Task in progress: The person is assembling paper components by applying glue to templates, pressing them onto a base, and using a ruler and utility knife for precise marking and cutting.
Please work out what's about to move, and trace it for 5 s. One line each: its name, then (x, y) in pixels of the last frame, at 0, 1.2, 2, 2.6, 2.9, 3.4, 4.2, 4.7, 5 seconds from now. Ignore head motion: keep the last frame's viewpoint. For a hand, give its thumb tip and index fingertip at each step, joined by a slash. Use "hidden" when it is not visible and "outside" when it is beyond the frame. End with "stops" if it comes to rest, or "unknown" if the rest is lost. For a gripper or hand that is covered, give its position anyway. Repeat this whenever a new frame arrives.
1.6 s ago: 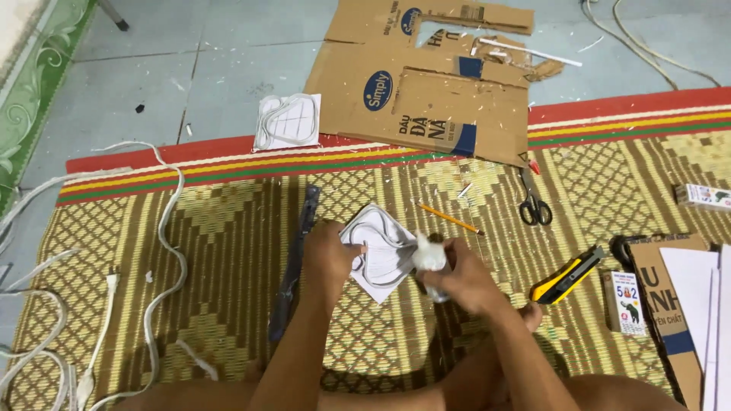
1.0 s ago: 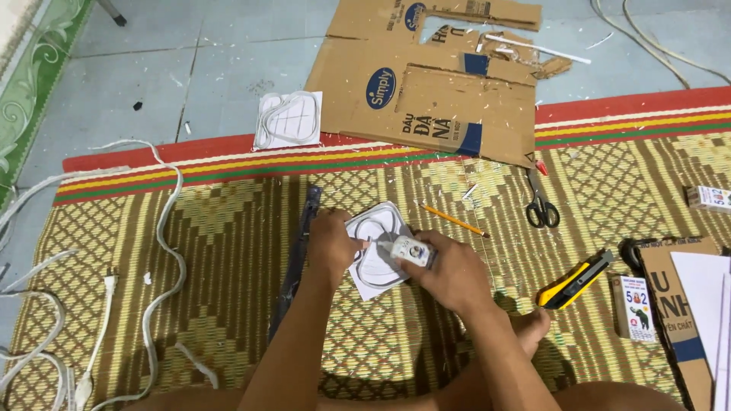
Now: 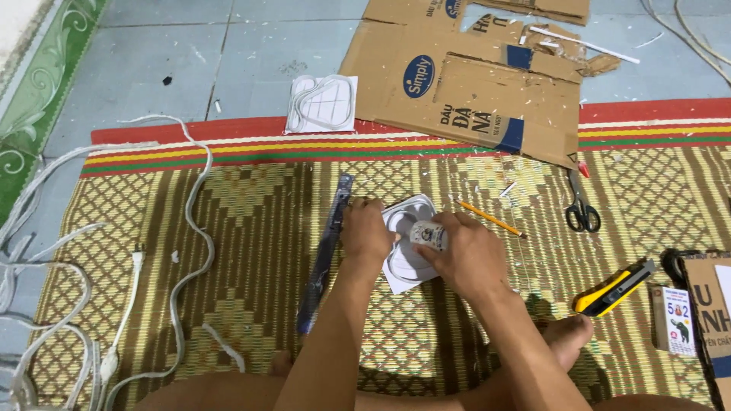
small white glue bottle: (427, 235) (428, 236) (436, 228) (438, 232) (462, 234) (542, 238) (515, 231) (507, 229) (507, 229)
square paper template with raised curved strips: (408, 243) (406, 243) (410, 242) (410, 242) (416, 243) (418, 243) (408, 253) (398, 230) (402, 195)
left hand: (391, 235)/(380, 212) (390, 236)/(378, 213) (392, 233)/(379, 210) (393, 234)/(378, 210) (392, 233)/(380, 211) (396, 232)/(385, 211) (374, 250)/(361, 237) (362, 253)/(356, 238) (355, 231)/(347, 207)
right hand: (427, 253)/(438, 225) (419, 250)/(445, 225) (424, 230)/(456, 212) (425, 234)/(456, 216) (457, 233)/(486, 230) (555, 238)/(553, 241) (499, 251)/(531, 214) (500, 301)/(564, 262) (479, 282)/(500, 249)

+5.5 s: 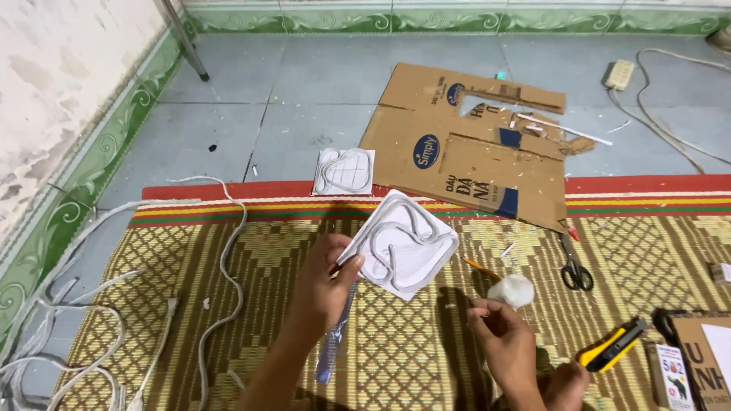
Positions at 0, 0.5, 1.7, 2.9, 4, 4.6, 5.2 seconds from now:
square paper template with raised curved strips: (401, 244) (399, 273) (380, 303) (421, 273) (427, 279) (386, 287) (411, 320)
left hand: (360, 265)/(355, 250) (374, 282)/(369, 264) (341, 281)/(346, 282) (375, 301)/(372, 274) (390, 311)/(395, 284) (367, 310)/(358, 300) (366, 320)/(376, 322)
right hand: (472, 317)/(474, 307) (452, 329)/(453, 317) (452, 341)/(450, 335) (446, 335)/(446, 308) (448, 330)/(452, 308) (443, 347)/(442, 321) (463, 337)/(455, 317)

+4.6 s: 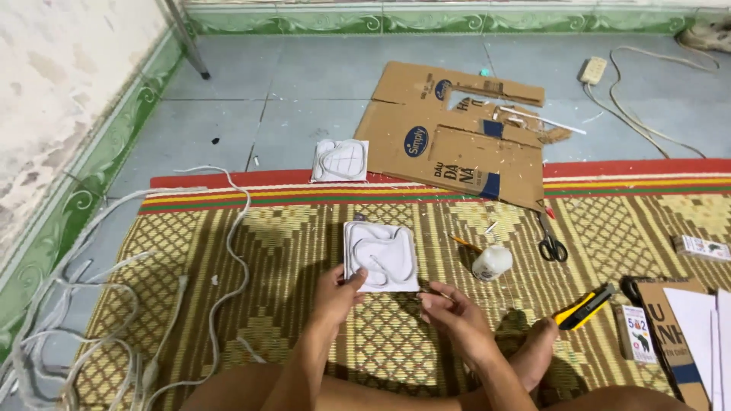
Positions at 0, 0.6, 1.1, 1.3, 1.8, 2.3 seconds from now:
square paper template with raised curved strips: (380, 256) (405, 291) (406, 289) (354, 234) (322, 144) (356, 142)
left hand: (364, 275)/(355, 269) (363, 281)/(371, 285) (356, 277)/(361, 274) (327, 253)/(330, 252) (323, 188)/(318, 187) (331, 237)/(329, 239)
right hand: (432, 305)/(430, 286) (449, 294)/(442, 281) (462, 280)/(440, 272) (429, 304)/(432, 287) (392, 315)/(406, 292) (387, 313)/(403, 288)

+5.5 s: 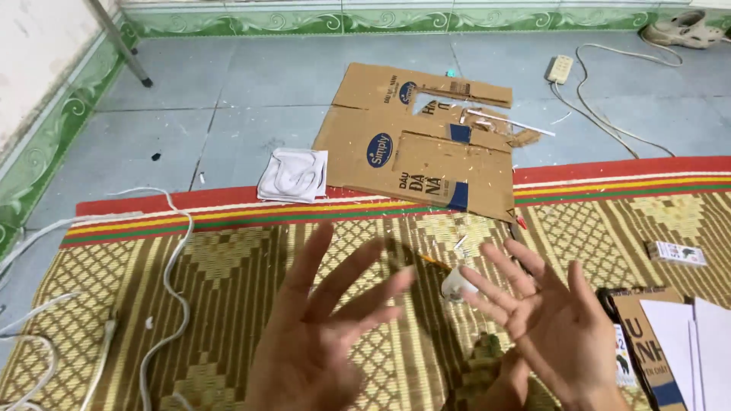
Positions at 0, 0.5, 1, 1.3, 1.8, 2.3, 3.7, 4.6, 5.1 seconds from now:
white paper sheet with pencil curves: (714, 352) (714, 352) (714, 352) (714, 352) (714, 352) outside (714, 268) (399, 231) (397, 271)
left hand: (348, 356)/(328, 228) (435, 261)/(423, 226) (418, 266)/(425, 249) (420, 250)/(409, 218) (485, 325)/(484, 335) (511, 338)/(504, 346) (438, 343)/(438, 325) (355, 272)/(368, 252) (343, 276)/(354, 252)
right hand: (574, 258)/(509, 242) (495, 331)/(464, 294) (428, 280)/(415, 265) (458, 268)/(428, 239) (721, 351)/(718, 347) outside outside (456, 281)/(445, 253) (459, 282)/(440, 276)

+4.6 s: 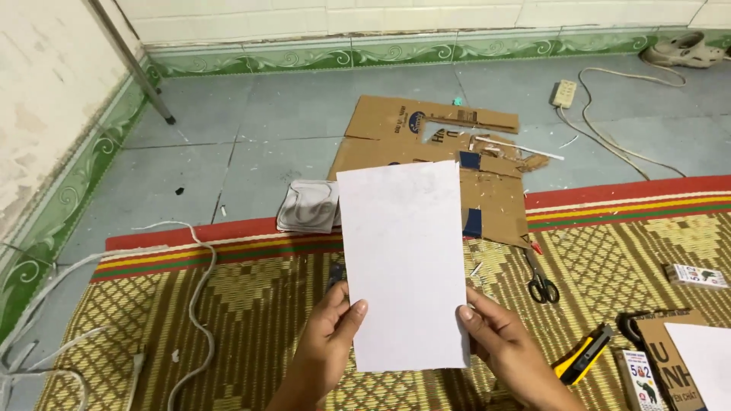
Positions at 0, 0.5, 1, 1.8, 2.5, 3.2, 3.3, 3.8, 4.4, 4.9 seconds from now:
white paper sheet with pencil curves: (404, 266) (405, 311) (402, 302) (412, 274) (448, 273) (386, 328) (385, 330) (371, 347) (358, 346) (356, 321)
blue translucent ruler: (336, 275) (336, 275) (336, 275) (336, 275) (336, 275) (336, 275) (313, 344) (325, 344) (373, 345) (375, 318)
left hand: (361, 308)/(374, 286) (350, 313)/(361, 289) (373, 319)/(372, 280) (384, 338)/(385, 316) (456, 404)/(443, 336) (315, 335)/(297, 323) (330, 350)/(298, 324) (338, 330)/(334, 322) (383, 343)/(374, 305) (384, 327)/(375, 290)
right hand: (464, 312)/(451, 282) (468, 313)/(448, 306) (454, 326)/(436, 302) (464, 317)/(453, 283) (447, 328)/(436, 303) (442, 348)/(404, 331) (418, 362)/(398, 325) outside/(390, 374) outside/(394, 346) (384, 403)/(393, 330)

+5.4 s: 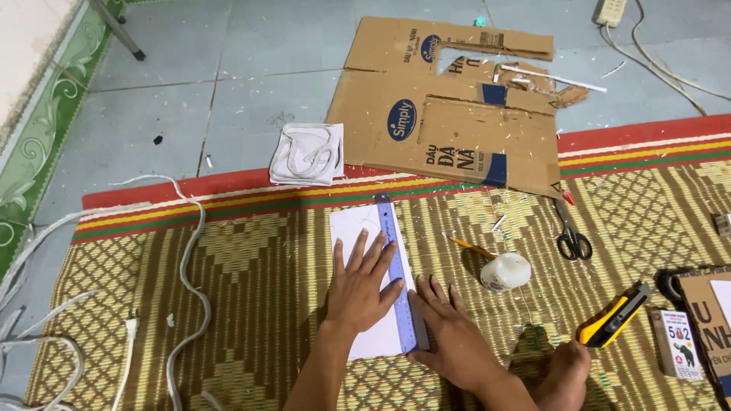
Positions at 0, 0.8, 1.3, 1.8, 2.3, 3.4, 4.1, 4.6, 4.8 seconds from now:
blue translucent ruler: (395, 274) (404, 274) (404, 277) (404, 276) (406, 277) (408, 279) (427, 294) (392, 273) (373, 259)
left hand: (401, 282)/(391, 243) (403, 281)/(393, 243) (403, 281)/(393, 243) (403, 281)/(393, 243) (403, 282)/(393, 244) (403, 282)/(394, 243) (404, 302)/(397, 248) (400, 298)/(392, 244) (401, 296)/(392, 241)
right hand: (414, 359)/(410, 291) (415, 359)/(412, 293) (417, 359)/(413, 293) (421, 358)/(422, 291) (431, 358)/(420, 292) (420, 356)/(420, 293) (423, 357)/(423, 295) (458, 237)/(459, 234) (448, 225)/(448, 221)

